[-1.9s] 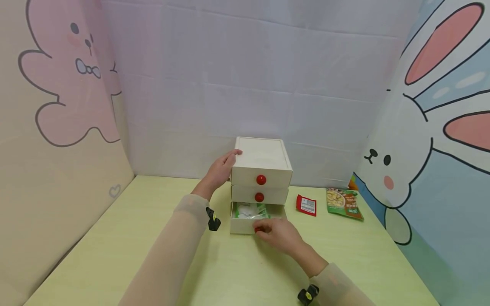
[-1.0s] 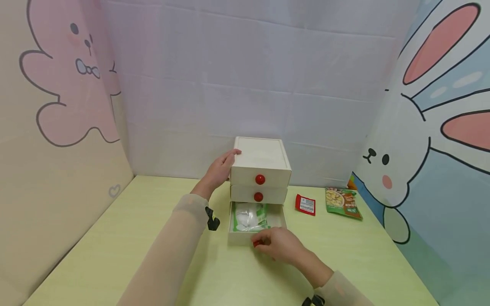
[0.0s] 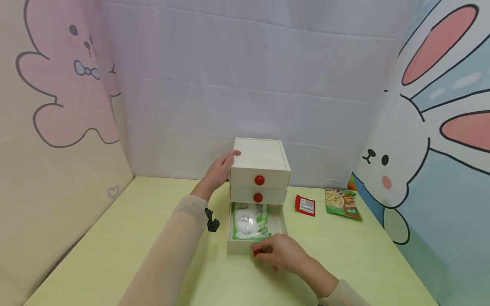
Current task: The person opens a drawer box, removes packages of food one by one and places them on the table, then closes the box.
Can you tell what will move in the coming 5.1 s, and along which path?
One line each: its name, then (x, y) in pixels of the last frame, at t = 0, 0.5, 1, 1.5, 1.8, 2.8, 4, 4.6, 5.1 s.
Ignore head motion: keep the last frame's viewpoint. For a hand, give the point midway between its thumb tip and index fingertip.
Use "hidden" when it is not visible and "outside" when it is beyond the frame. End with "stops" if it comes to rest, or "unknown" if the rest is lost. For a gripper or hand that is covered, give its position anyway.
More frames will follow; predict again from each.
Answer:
green and white food pouch: (250, 221) (250, 221) (250, 221) (250, 221) (250, 222) (255, 218) (270, 224) (308, 221) (330, 227)
right hand: (252, 257) (252, 261) (252, 258) (264, 230) (263, 236) (271, 225) (289, 227) (327, 226) (345, 232)

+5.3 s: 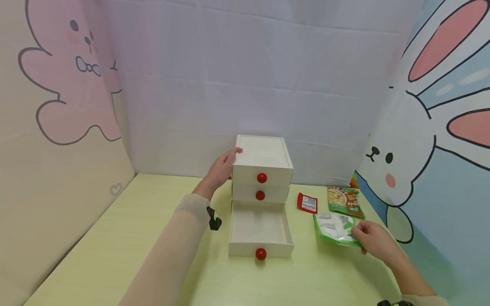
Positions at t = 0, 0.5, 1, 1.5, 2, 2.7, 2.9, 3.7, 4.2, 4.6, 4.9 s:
right hand: (352, 233) (351, 236) (351, 229) (327, 216) (291, 224) (264, 249) (261, 254) (257, 257) (255, 250) (256, 247) (256, 242)

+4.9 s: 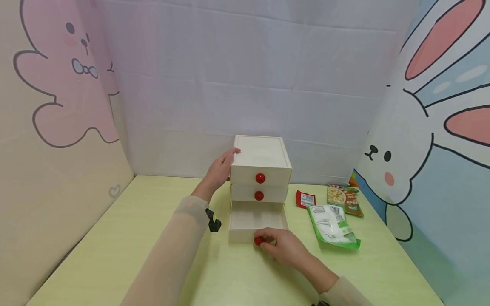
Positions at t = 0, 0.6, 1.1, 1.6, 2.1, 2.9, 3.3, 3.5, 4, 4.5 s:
white drawer with red knob: (259, 223) (258, 221) (258, 220) (257, 218) (258, 216) (258, 212) (257, 211) stops
right hand: (255, 243) (254, 240) (253, 238) (253, 236) (254, 231) (253, 222) (253, 219) (253, 217) (254, 213) (254, 212)

